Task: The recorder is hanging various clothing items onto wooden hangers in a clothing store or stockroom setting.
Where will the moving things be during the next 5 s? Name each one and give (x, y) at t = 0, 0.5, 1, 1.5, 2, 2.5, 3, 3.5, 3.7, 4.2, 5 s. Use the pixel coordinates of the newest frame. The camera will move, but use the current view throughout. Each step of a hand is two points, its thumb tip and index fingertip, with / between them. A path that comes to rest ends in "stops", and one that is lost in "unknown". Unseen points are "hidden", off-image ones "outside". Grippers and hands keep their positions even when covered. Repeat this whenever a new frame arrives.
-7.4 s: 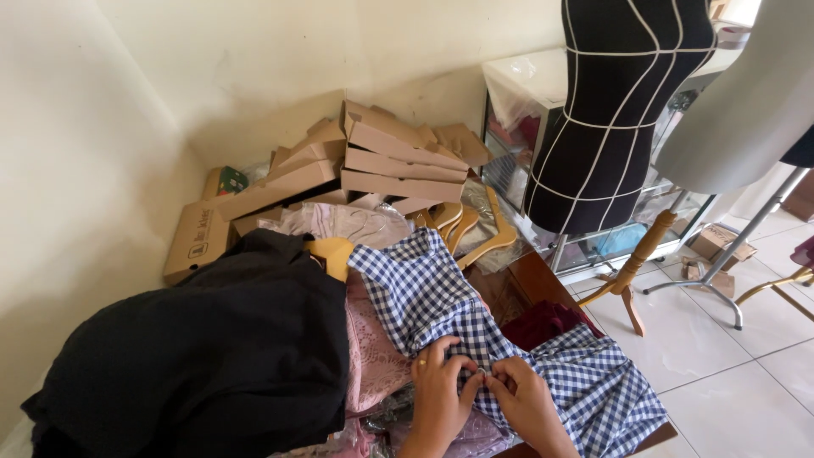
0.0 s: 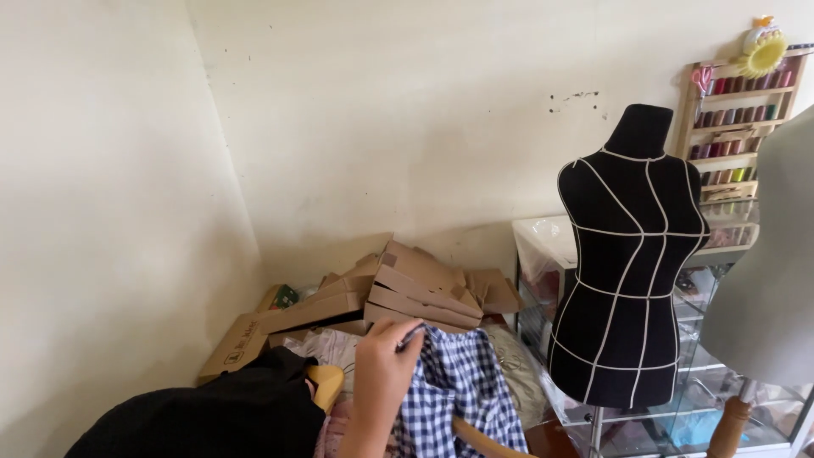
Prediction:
blue and white gingham dress: (458, 388) (514, 371) (457, 455) (427, 455) (455, 451) (463, 457) (453, 453) (463, 455) (463, 454) outside outside
wooden hanger: hidden hidden (509, 431) (442, 409) (426, 366) (430, 369) (418, 375) (476, 375) (493, 367) (329, 398) (341, 425)
left hand: (421, 333)/(416, 321) (535, 450)/(530, 399) (460, 436)/(456, 403) (405, 423)/(397, 383) (392, 400)/(375, 360) (389, 411)/(374, 379) (381, 419)/(365, 385) (387, 431)/(383, 386) (350, 450)/(340, 409) outside outside

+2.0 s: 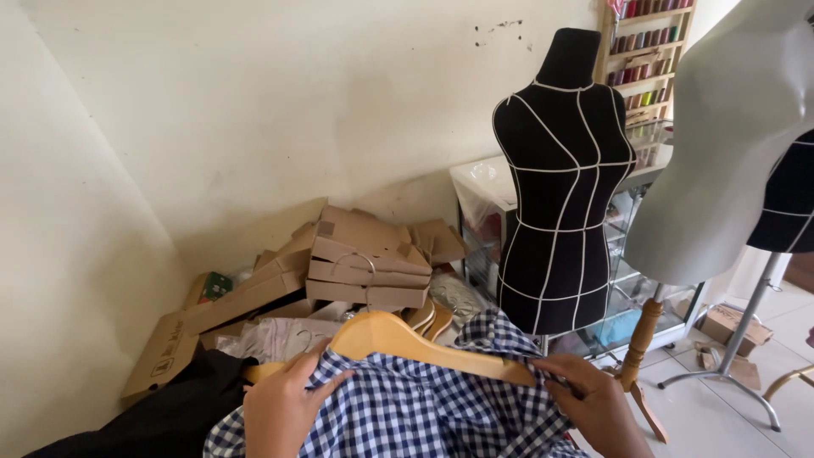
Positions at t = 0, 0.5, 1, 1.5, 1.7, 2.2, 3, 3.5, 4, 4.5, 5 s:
blue and white gingham dress: (420, 410) (429, 409) (417, 416) (428, 414) (427, 412) outside outside outside outside outside outside
wooden hanger: (379, 335) (385, 336) (375, 347) (434, 334) (450, 322) (292, 383) (316, 403) stops
left hand: (348, 375)/(324, 338) (349, 385)/(328, 356) (340, 396)/(317, 367) (347, 407)/(336, 364) (312, 433)/(295, 395) outside outside outside outside outside outside
right hand: (548, 388)/(538, 362) (452, 450)/(450, 456) (496, 371)/(497, 321) (520, 378)/(513, 346) (519, 373)/(518, 334) (367, 386)/(354, 355) outside outside outside outside outside

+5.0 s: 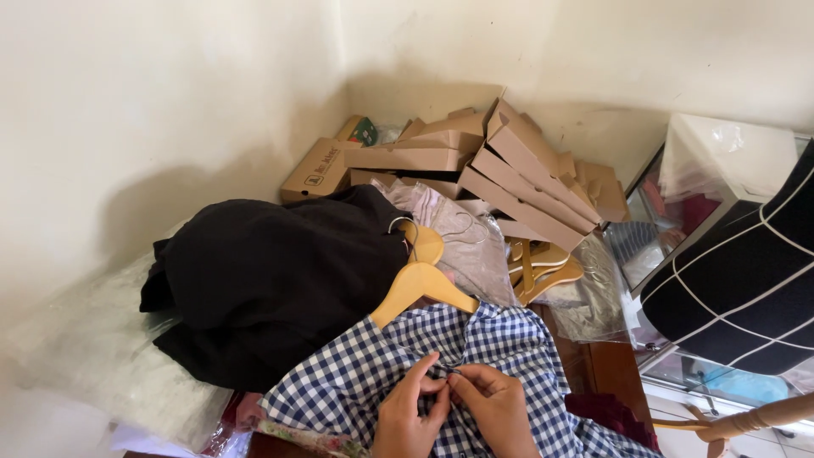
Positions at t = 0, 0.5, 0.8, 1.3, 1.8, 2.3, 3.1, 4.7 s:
blue and white gingham dress: (439, 369) (440, 376) (442, 379) (455, 390) (465, 391) (457, 394) (472, 395) (470, 388)
left hand: (445, 389)/(432, 352) (448, 391)/(440, 372) (441, 375)/(438, 366) (454, 361)/(446, 360) (471, 402)/(451, 398) (462, 450)/(439, 430) (480, 423)/(480, 421) (479, 434)/(467, 432)
right hand: (457, 379)/(454, 373) (463, 375)/(458, 375) (461, 378)/(457, 376) (474, 439)/(481, 401) (500, 435)/(509, 413) (502, 441)/(511, 432) (497, 424)/(492, 426) (490, 430)/(494, 417)

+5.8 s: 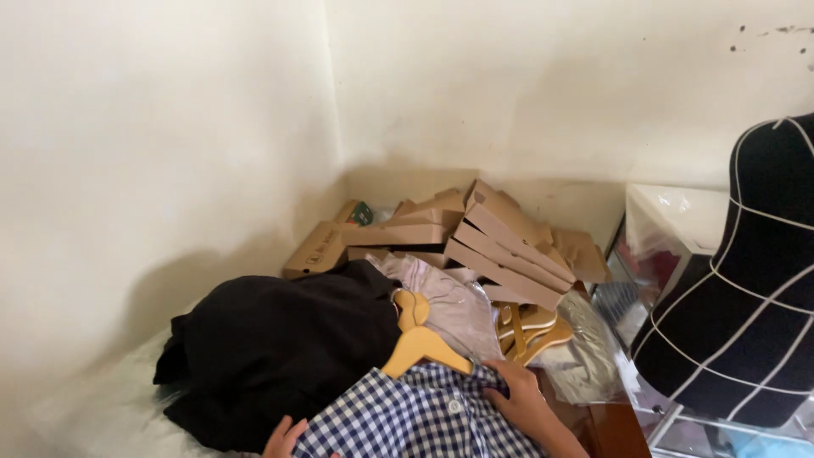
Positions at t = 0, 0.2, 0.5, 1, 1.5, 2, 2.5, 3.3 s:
blue and white gingham dress: (426, 417) (438, 406) (453, 372) (434, 328) (406, 371) (415, 378) (409, 386) (409, 388)
wooden hanger: (421, 345) (464, 329) (528, 245) (522, 198) (447, 269) (458, 272) stops
right hand: (489, 390)/(488, 358) (515, 380)/(515, 351) (551, 320)/(563, 290) (550, 290)/(569, 262) (492, 336)/(496, 308) (463, 426)/(456, 394) (458, 426)/(452, 397) outside

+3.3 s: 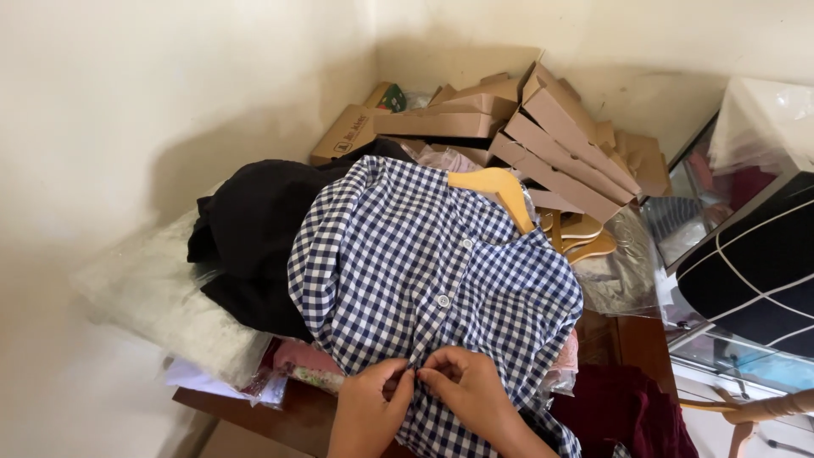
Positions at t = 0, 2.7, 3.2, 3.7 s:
blue and white gingham dress: (432, 303) (410, 266) (397, 265) (344, 209)
wooden hanger: (500, 183) (483, 178) (486, 184) (488, 114)
right hand: (423, 374)/(426, 376) (512, 257)/(533, 237) (500, 268)/(512, 258) (458, 226)/(472, 226)

